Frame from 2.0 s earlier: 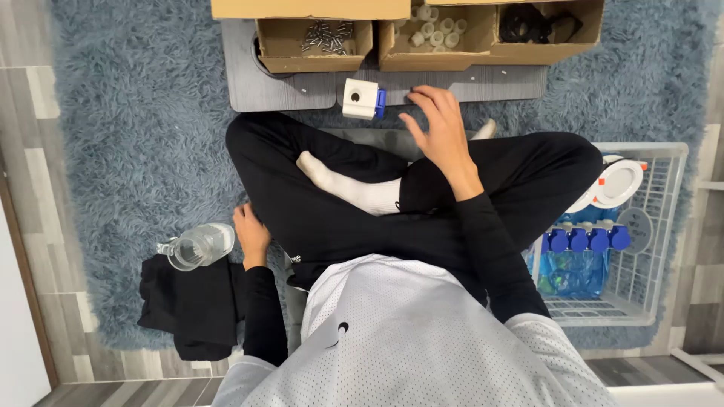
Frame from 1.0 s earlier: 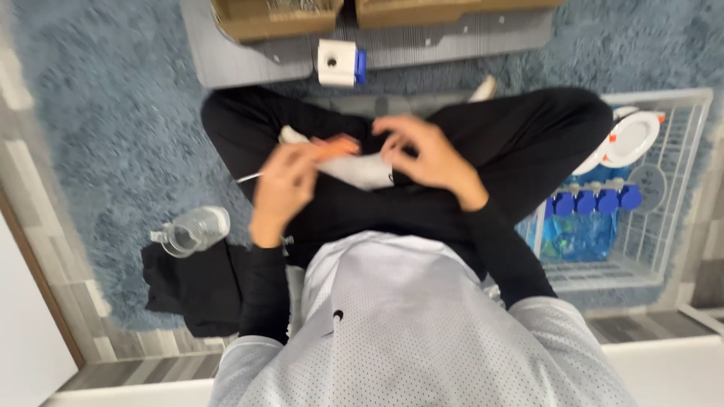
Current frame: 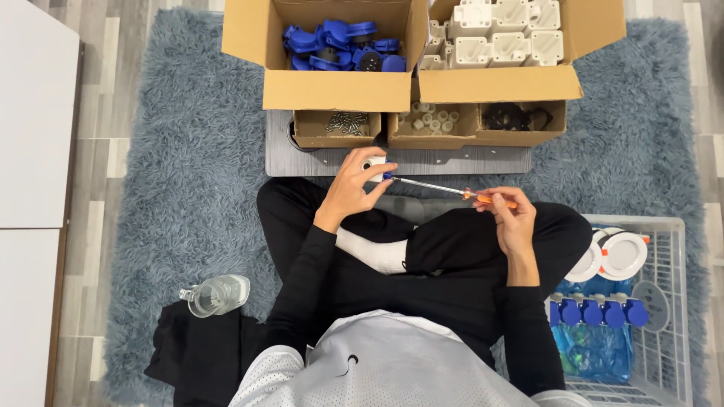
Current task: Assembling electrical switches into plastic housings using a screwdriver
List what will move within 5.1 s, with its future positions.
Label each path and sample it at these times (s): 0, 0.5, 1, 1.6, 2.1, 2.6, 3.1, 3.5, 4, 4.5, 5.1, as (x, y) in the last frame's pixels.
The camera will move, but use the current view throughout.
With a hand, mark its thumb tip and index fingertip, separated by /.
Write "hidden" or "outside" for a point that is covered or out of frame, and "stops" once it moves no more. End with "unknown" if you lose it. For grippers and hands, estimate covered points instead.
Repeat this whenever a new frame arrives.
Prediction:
right hand: (497, 194)/(492, 189) (494, 188)/(489, 182) (486, 185)/(481, 184) (500, 178)/(478, 178) (482, 188)/(474, 185) (485, 186)/(482, 178) (483, 184)/(480, 177) (485, 189)/(489, 174) (483, 190)/(489, 173) (484, 189)/(486, 174) (494, 177)/(481, 177)

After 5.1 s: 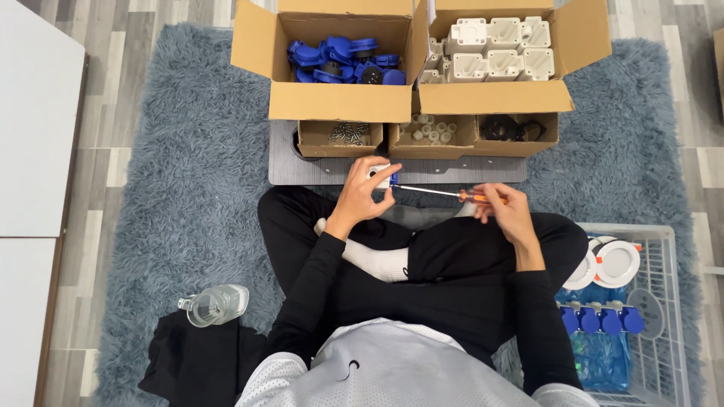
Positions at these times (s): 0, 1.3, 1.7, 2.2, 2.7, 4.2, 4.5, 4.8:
orange-handled screwdriver: (455, 194) (457, 193) (456, 193) (454, 189) (458, 183) (436, 198) (433, 209) (445, 208)
right hand: (487, 184)/(476, 186) (480, 196)/(484, 182) (481, 189)/(481, 183) (484, 183)/(480, 179) (488, 171)/(482, 170) (461, 201)/(461, 193) (463, 211)/(458, 208) (472, 214)/(471, 207)

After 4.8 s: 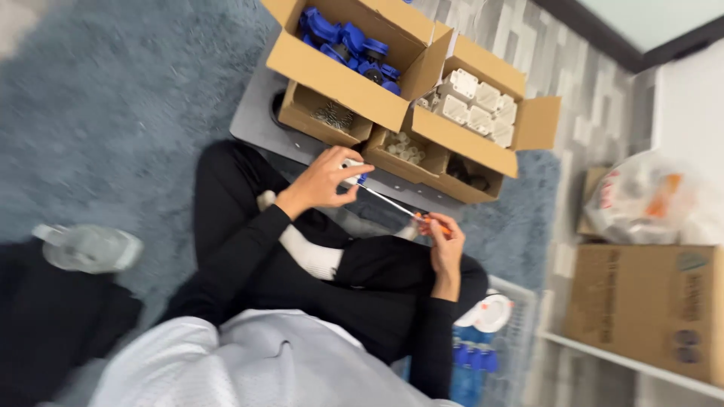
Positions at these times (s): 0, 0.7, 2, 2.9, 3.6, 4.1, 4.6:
orange-handled screwdriver: (408, 211) (410, 193) (412, 205) (419, 211) (420, 203) (415, 211) (413, 211)
white housing with blue switch cover: (354, 172) (338, 173) (343, 180) (336, 182) (345, 179) stops
left hand: (355, 188)/(370, 169) (348, 186)/(357, 163) (350, 191)/(360, 172) (324, 147)/(322, 141) (343, 193)/(356, 164) (343, 197)/(357, 185) (357, 203)/(355, 189)
right hand: (433, 220)/(433, 213) (441, 188)/(435, 188) (434, 211)/(436, 202) (447, 219)/(445, 212) (455, 214)/(450, 207) (451, 216)/(446, 211) (447, 216)/(442, 211)

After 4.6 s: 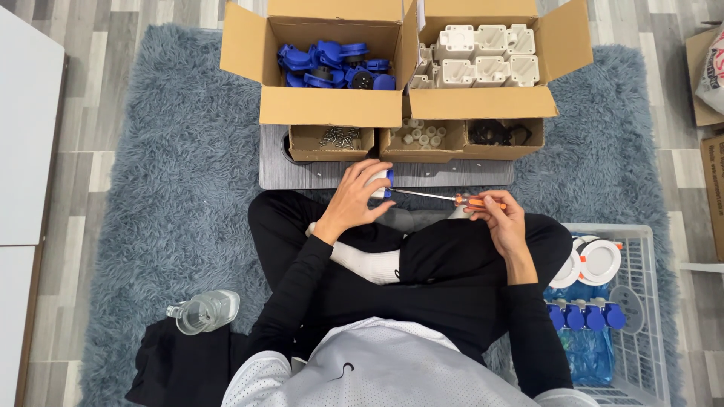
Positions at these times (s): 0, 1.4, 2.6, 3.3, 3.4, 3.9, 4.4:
left hand: (393, 200)/(389, 186) (391, 187)/(396, 177) stops
right hand: (488, 197)/(482, 193) (474, 205)/(473, 193) (486, 193)/(468, 198) (478, 200)/(473, 196) (476, 204)/(475, 196) stops

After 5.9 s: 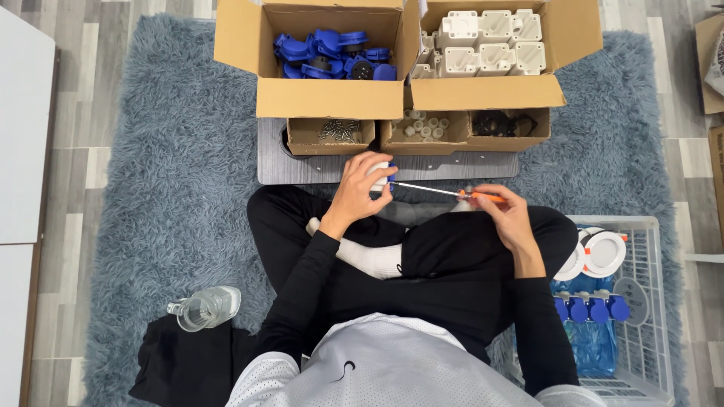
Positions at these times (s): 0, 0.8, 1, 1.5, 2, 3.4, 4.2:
left hand: (388, 187)/(397, 170) (388, 186)/(396, 170) (388, 186)/(396, 170) (391, 183)/(396, 168) (387, 171)/(390, 168) (388, 185)/(392, 171) (392, 187)/(391, 182)
right hand: (476, 197)/(476, 188) (483, 199)/(483, 189) (481, 196)/(475, 189) (487, 201)/(486, 194) (495, 200)/(492, 194) stops

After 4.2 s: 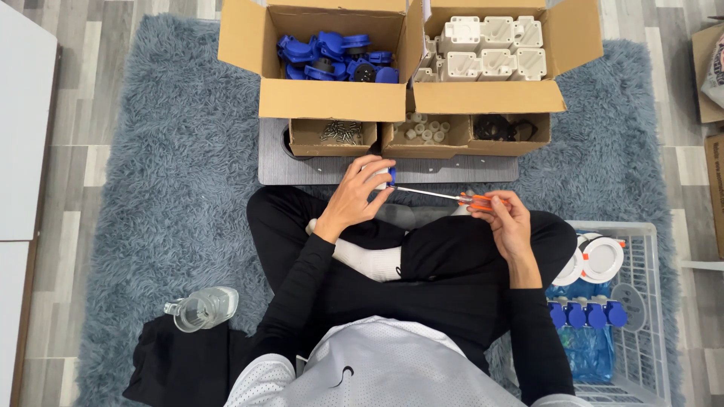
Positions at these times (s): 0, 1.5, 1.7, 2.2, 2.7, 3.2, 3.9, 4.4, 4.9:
right hand: (498, 198)/(489, 194) (480, 211)/(481, 197) (493, 195)/(472, 194) (480, 206)/(481, 192) (480, 202)/(478, 192) (481, 201)/(476, 193) (489, 201)/(483, 195) stops

